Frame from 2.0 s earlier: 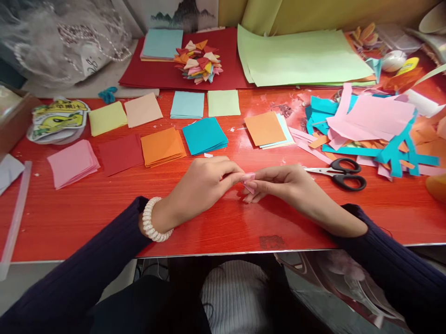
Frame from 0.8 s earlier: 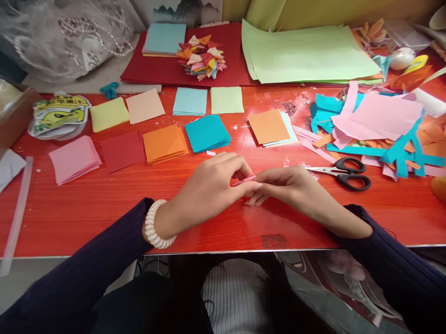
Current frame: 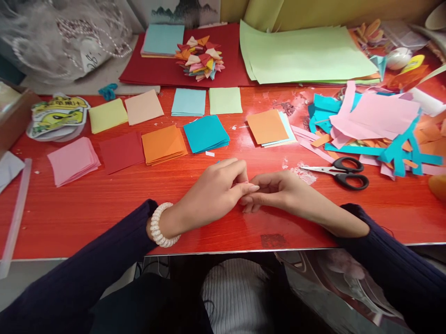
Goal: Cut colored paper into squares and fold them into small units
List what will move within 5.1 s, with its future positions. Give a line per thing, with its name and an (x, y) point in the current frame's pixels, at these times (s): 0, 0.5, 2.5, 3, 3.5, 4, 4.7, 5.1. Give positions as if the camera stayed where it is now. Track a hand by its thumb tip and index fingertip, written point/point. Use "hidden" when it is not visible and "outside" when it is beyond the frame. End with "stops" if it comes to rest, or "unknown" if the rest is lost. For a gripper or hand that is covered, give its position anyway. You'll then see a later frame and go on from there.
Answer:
small folded pink paper unit: hidden hidden (214, 146) (212, 151) (216, 156) (220, 156) (229, 166) (225, 168)
small folded teal paper unit: hidden (217, 164) (217, 164) (217, 170) (234, 149) (235, 155) (234, 160) (231, 166)
left hand: (255, 184)/(241, 192) (256, 188)/(239, 196) (217, 139)/(234, 121) (217, 147)/(220, 134) (224, 152)/(223, 148) (227, 154)/(228, 145) (236, 165)/(229, 166) (227, 162)/(227, 164)
right hand: (245, 199)/(245, 204) (245, 202)/(242, 211) (271, 173)/(258, 158) (225, 176)/(216, 169) (239, 148)/(239, 148) (234, 163)/(232, 166) (233, 165)/(234, 165) (232, 169)/(222, 166)

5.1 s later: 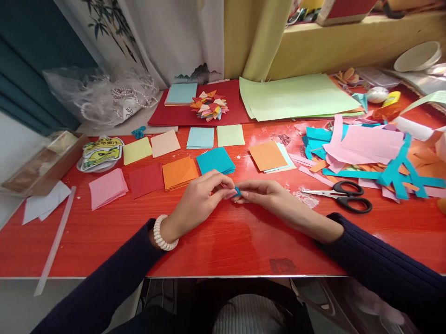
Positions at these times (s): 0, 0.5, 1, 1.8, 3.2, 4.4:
small folded pink paper unit: (233, 194) (237, 195) (236, 191) hidden (253, 199) (265, 123)
small folded teal paper unit: (238, 192) (237, 189) (237, 189) hidden (255, 198) (265, 128)
left hand: (234, 189)/(235, 190) (238, 190)/(238, 190) (240, 190)/(240, 194) (237, 197)/(233, 205) (259, 205)/(246, 216) (267, 124)/(263, 124)
right hand: (239, 195)/(231, 192) (239, 194)/(232, 197) (238, 196)/(237, 209) (236, 205)/(244, 219) (258, 206)/(266, 224) (300, 148)/(281, 165)

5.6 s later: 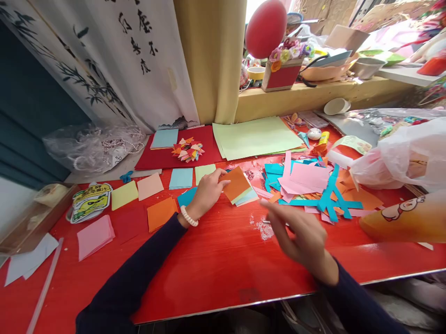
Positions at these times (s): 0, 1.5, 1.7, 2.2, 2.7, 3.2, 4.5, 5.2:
orange paper square: (235, 183) (219, 207) (218, 209) (217, 212) (217, 215) (215, 220) (214, 226) (214, 223)
left hand: (228, 180)/(228, 177) (210, 214)/(210, 214) (211, 214)/(211, 212) (212, 216)/(212, 209) (212, 216)/(212, 213) (213, 216)/(212, 218) (214, 221)/(216, 225) (220, 230)/(209, 237)
right hand: (273, 215)/(260, 199) (224, 213)/(218, 207) (221, 214)/(215, 212) (220, 219)/(218, 221) (219, 220)/(220, 224) (218, 222)/(220, 227) (216, 229)/(216, 236) (216, 228)/(221, 235)

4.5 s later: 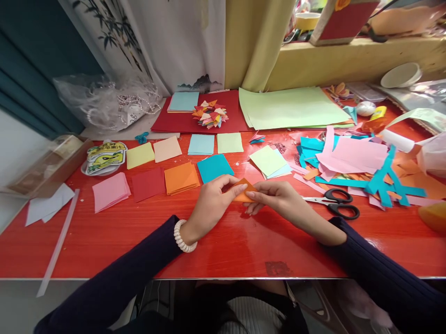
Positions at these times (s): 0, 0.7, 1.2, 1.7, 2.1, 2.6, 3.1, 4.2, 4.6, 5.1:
orange paper square: (243, 191) (242, 189) (244, 197) (247, 197) (246, 198) (244, 198) (242, 199) (242, 205) (246, 207) (248, 216)
left hand: (247, 184)/(247, 191) (252, 196)/(236, 202) (233, 214)/(248, 211) (236, 214)/(246, 212) (233, 214)/(245, 210) (219, 215)/(237, 212) (218, 220)/(231, 213) (234, 218)/(238, 196) (238, 213)/(247, 194) (236, 211)/(245, 207)
right hand: (248, 193)/(246, 201) (248, 193)/(250, 202) (245, 198)/(254, 208) (261, 194)/(258, 182) (262, 216)/(249, 205) (271, 213)/(259, 205) (273, 211)/(262, 205) (264, 211)/(261, 201) (256, 214)/(255, 200) (252, 217)/(246, 202)

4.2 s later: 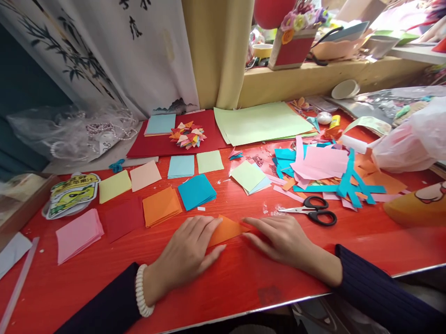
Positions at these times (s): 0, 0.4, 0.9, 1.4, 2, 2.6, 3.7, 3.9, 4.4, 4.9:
orange paper square: (227, 229) (232, 230) (234, 241) (236, 228) (230, 231) (229, 220) (222, 213) stops
left hand: (221, 245)/(222, 219) (225, 238)/(231, 216) (222, 237)/(230, 231) (217, 237)/(226, 232) (225, 253)/(221, 234) (221, 233)/(222, 224) (219, 228)/(219, 212) stops
right hand: (249, 234)/(246, 222) (243, 236)/(240, 220) (237, 242)/(230, 226) (253, 219)/(238, 213) (243, 253)/(234, 234) (240, 221)/(241, 227) (238, 236)/(224, 224) stops

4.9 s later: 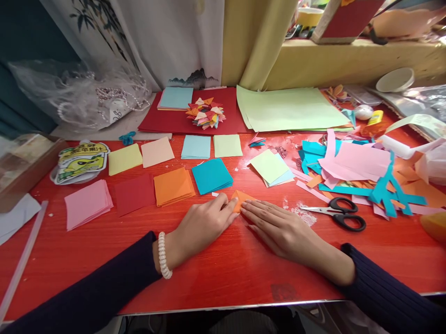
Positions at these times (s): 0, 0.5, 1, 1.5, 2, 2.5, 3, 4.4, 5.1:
orange paper square: (240, 200) (241, 200) (240, 200) (242, 201) (244, 204) (253, 204) (248, 210) (248, 225) (244, 214)
left hand: (236, 215)/(235, 199) (236, 215)/(236, 199) (242, 228)/(242, 214) (230, 228)/(234, 219) (216, 229)/(226, 221) (250, 225)/(254, 216) (226, 233)/(232, 225) (241, 247)/(240, 223) (237, 245)/(246, 230)
right hand: (255, 226)/(239, 214) (255, 226)/(240, 214) (255, 226)/(240, 213) (265, 223)/(249, 213) (275, 220)/(263, 202) (286, 217)/(270, 203) (292, 213)/(284, 196) (273, 244)/(256, 238) (255, 228)/(259, 233)

